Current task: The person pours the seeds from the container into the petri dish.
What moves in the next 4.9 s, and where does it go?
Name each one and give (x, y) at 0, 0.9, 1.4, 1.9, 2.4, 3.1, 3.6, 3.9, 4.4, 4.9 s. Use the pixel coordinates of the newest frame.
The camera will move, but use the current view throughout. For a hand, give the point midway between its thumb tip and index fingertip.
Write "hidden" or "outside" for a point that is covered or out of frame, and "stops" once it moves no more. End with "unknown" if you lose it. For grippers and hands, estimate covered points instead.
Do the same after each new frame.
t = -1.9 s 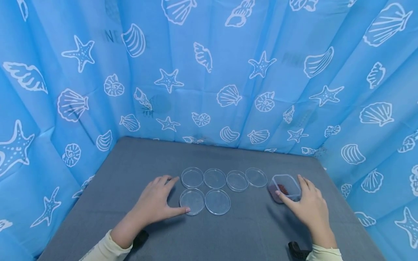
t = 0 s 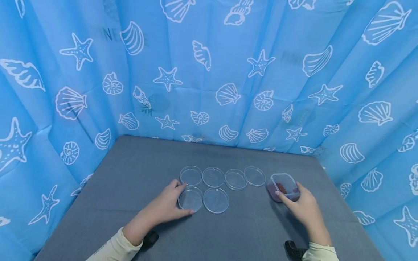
clear square plastic seed container: (283, 187) (282, 187) (281, 185) (268, 178) (245, 176) (224, 181) (215, 182) (211, 185) (207, 186) (205, 186)
right hand: (292, 188) (292, 188) (291, 185) (276, 177) (252, 177) (232, 183) (222, 184) (217, 185) (212, 188) (209, 191)

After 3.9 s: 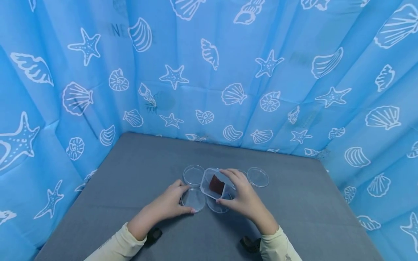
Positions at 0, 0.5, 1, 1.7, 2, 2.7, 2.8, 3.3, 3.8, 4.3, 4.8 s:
clear square plastic seed container: (216, 185) (212, 186) (210, 187) (207, 186) (206, 185) (206, 185) (206, 185) (206, 185) (206, 185) (206, 184) (210, 184)
right hand: (222, 186) (217, 188) (213, 191) (210, 192) (210, 192) (209, 192) (209, 192) (209, 192) (209, 192) (210, 191) (215, 186)

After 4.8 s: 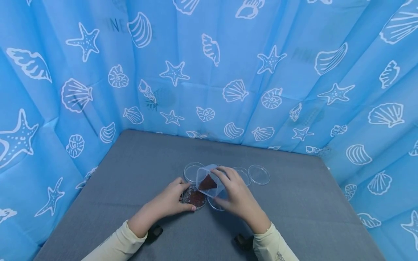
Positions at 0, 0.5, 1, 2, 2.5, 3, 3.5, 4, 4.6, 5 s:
clear square plastic seed container: (211, 182) (230, 180) (269, 177) (294, 186) stops
right hand: (216, 184) (238, 182) (277, 180) (303, 187) (303, 188) (304, 187) (291, 181) (269, 179) (240, 192) (231, 199)

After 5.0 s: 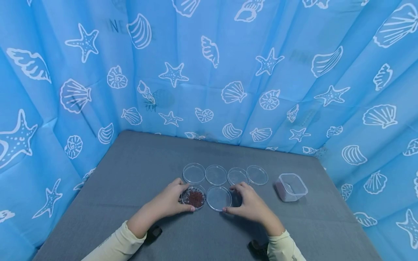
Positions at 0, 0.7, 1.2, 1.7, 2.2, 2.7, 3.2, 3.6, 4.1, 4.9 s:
clear round petri dish lid: (219, 199) (219, 198) (220, 198) (219, 198) (222, 194) (223, 192) (225, 191) (227, 192) (219, 196) (204, 199)
right hand: (230, 199) (225, 200) (224, 199) (223, 199) (226, 192) (227, 186) (227, 187) (225, 189) (216, 198) (204, 202)

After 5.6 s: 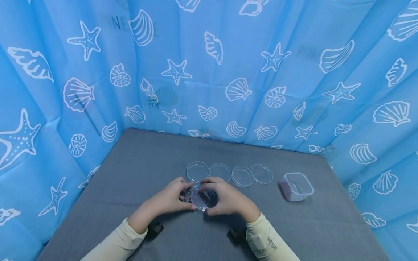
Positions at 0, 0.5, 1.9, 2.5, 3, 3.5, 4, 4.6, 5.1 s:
left hand: (198, 194) (198, 195) (195, 197) (194, 197) (191, 194) (192, 181) (195, 169) (198, 169) (200, 168)
right hand: (206, 202) (204, 201) (218, 198) (262, 188) (292, 184) (302, 183) (305, 183) (307, 186) (306, 187)

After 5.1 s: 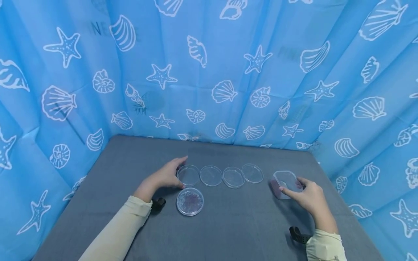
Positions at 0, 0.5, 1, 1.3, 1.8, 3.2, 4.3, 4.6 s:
clear square plastic seed container: (286, 185) (285, 186) (284, 185) (285, 186) (282, 185) (244, 169) (202, 165) (201, 165)
right hand: (294, 183) (294, 184) (293, 183) (293, 184) (290, 185) (251, 168) (208, 164) (207, 165)

